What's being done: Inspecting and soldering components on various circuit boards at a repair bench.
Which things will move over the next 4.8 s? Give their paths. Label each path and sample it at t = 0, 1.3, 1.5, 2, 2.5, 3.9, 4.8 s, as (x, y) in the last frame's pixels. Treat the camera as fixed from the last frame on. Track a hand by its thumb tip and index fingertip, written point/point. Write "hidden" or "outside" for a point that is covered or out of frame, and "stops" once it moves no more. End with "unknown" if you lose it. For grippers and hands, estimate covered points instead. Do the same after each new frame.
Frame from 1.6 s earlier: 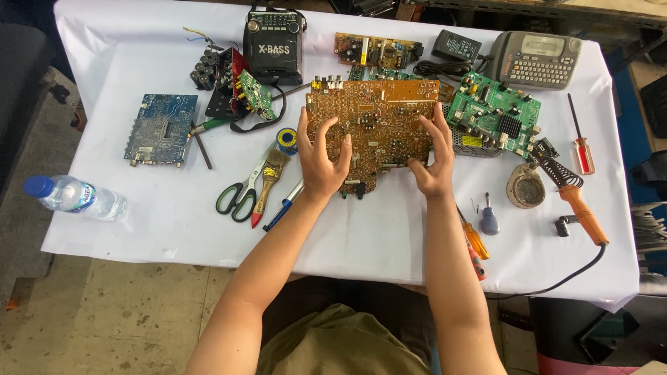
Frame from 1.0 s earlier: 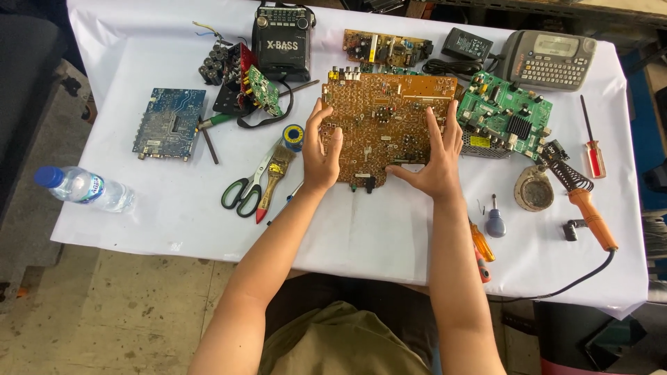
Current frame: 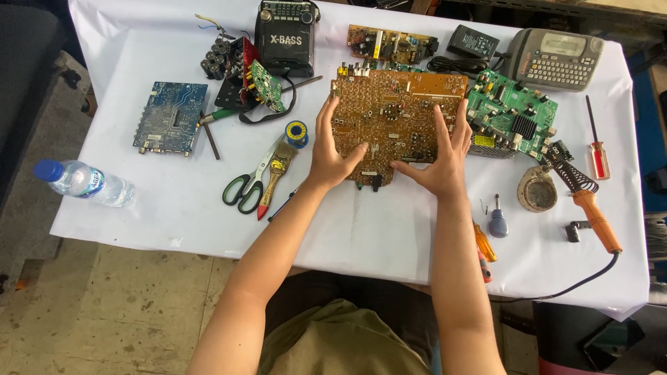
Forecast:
left hand: (365, 144)/(337, 99) (351, 134)/(357, 113) (365, 140)/(369, 119) (343, 127)/(328, 99) (348, 126)/(334, 104) (358, 134)/(326, 101) (363, 137)/(325, 105)
right hand: (388, 163)/(437, 104) (397, 143)/(453, 103) (400, 141)/(455, 103) (401, 141)/(454, 103) (399, 141)/(451, 104) (415, 143)/(444, 108) (402, 138)/(447, 107)

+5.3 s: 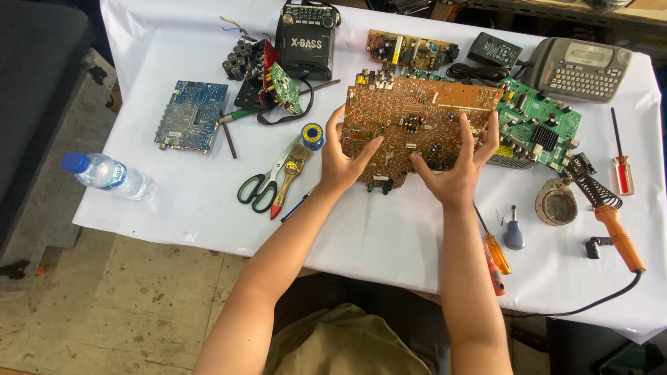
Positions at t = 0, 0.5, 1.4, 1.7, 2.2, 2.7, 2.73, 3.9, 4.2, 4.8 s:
large brown and green circuit board: (415, 128) (416, 128) (418, 128) (423, 130) (429, 132) (427, 133) (427, 133) (439, 133) stops
left hand: (380, 143)/(343, 108) (390, 153)/(344, 105) (357, 137)/(350, 109) (366, 137)/(355, 102) (390, 157)/(363, 104) (381, 148)/(361, 107) (381, 147)/(360, 107) (391, 176)/(381, 109) (391, 174)/(381, 110) (390, 183)/(381, 113)
right hand: (408, 151)/(461, 113) (416, 151)/(461, 115) (394, 160)/(463, 110) (394, 163)/(467, 111) (397, 154)/(479, 110) (400, 153)/(478, 110) (400, 153)/(478, 110) (427, 141)/(497, 110) stops

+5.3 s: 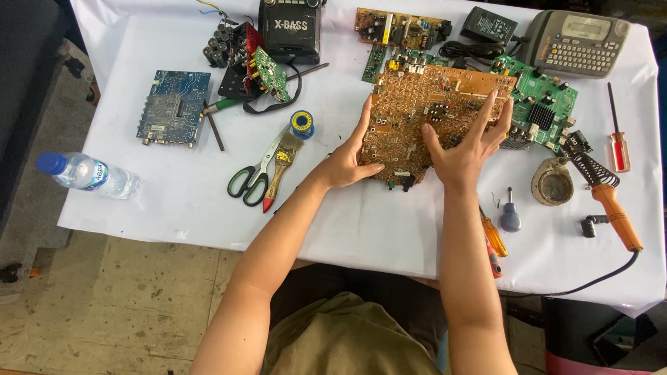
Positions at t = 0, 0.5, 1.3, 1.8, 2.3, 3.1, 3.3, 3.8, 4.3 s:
large brown and green circuit board: (437, 121) (436, 119) (436, 119) (429, 118) (411, 110) stops
left hand: (383, 167)/(371, 98) (381, 164)/(369, 95) (377, 162)/(366, 94) (376, 152)/(360, 92) (353, 122)/(343, 83) (365, 135)/(343, 88) (367, 137)/(344, 89) (346, 133)/(344, 88) (333, 136)/(346, 89)
right hand: (423, 123)/(496, 90) (424, 123)/(496, 89) (425, 123)/(495, 89) (422, 124)/(492, 88) (395, 143)/(464, 89) (389, 145)/(459, 91) (387, 146)/(460, 91) stops

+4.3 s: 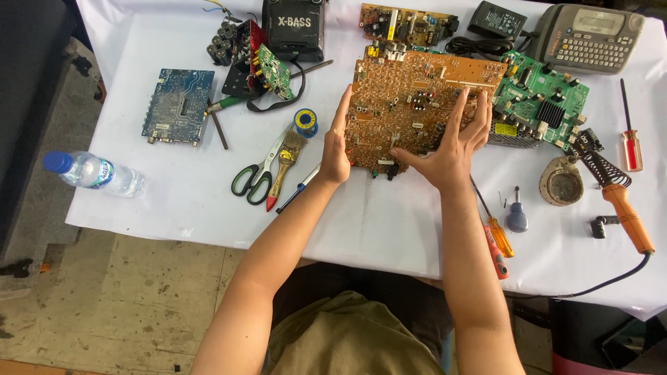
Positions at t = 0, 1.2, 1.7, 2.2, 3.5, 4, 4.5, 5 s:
large brown and green circuit board: (421, 109) (420, 110) (411, 125) (415, 147) (414, 146) (425, 130) (430, 123) (416, 132)
left hand: (336, 135)/(350, 87) (365, 128)/(350, 96) (335, 129)/(320, 117) (321, 126)/(351, 144) (327, 126)/(354, 137) (324, 127)/(352, 105) (333, 137)/(348, 111) (303, 127)/(351, 112)
right hand: (388, 149)/(464, 89) (463, 111)/(519, 92) (461, 157)/(518, 124) (490, 174)/(519, 127) (467, 142)/(516, 129) (479, 135)/(526, 126) (481, 134)/(527, 127) (462, 142)/(504, 128)

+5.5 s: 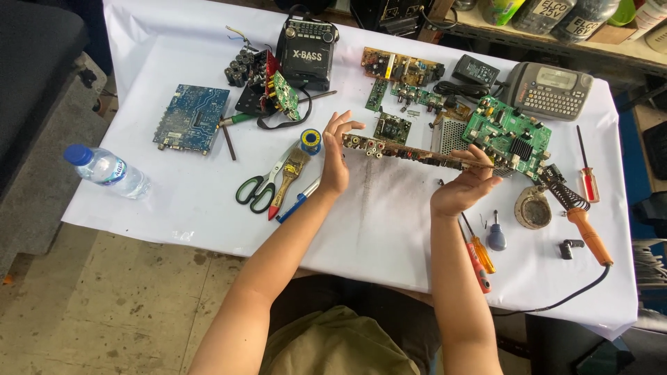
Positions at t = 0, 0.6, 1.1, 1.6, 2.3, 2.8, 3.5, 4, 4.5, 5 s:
large brown and green circuit board: (417, 153) (403, 170) (393, 205) stops
blue and yellow solder spool: (310, 141) (310, 141) (310, 141) (310, 141) (310, 141) (329, 153) (367, 253) (335, 218) (332, 213) (356, 164)
orange-handled soldering iron: (582, 223) (582, 223) (582, 223) (582, 223) (582, 223) (582, 223) (582, 223) (582, 223) (604, 246) (550, 228)
left hand: (326, 137)/(359, 128) (340, 157)/(335, 137) (357, 203)/(351, 179) (370, 240)/(363, 207) (312, 151)/(329, 119) (350, 159)/(335, 138) (385, 267)/(385, 247) (354, 230)/(352, 211) (346, 221)/(344, 204) (368, 172)/(363, 139)
right hand: (499, 184)/(472, 148) (496, 196)/(456, 165) (440, 224)/(452, 200) (410, 225)/(431, 202) (417, 225)/(422, 212) (423, 223)/(423, 217) (399, 257)/(396, 260) (555, 244)/(568, 251) (631, 272)/(628, 266) (588, 248)/(581, 244)

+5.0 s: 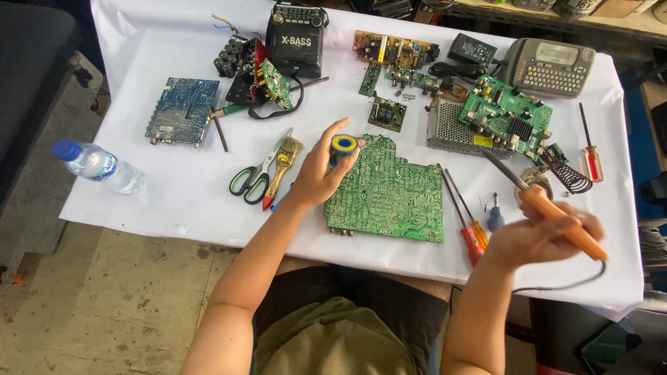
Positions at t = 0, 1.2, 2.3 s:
orange-handled soldering iron: (544, 205) (430, 157) (429, 157)
left hand: (354, 154)/(349, 121) (357, 162)/(362, 139) (362, 158)/(364, 139)
right hand: (580, 221)/(574, 219) (443, 143)/(433, 154) (442, 145)/(436, 158)

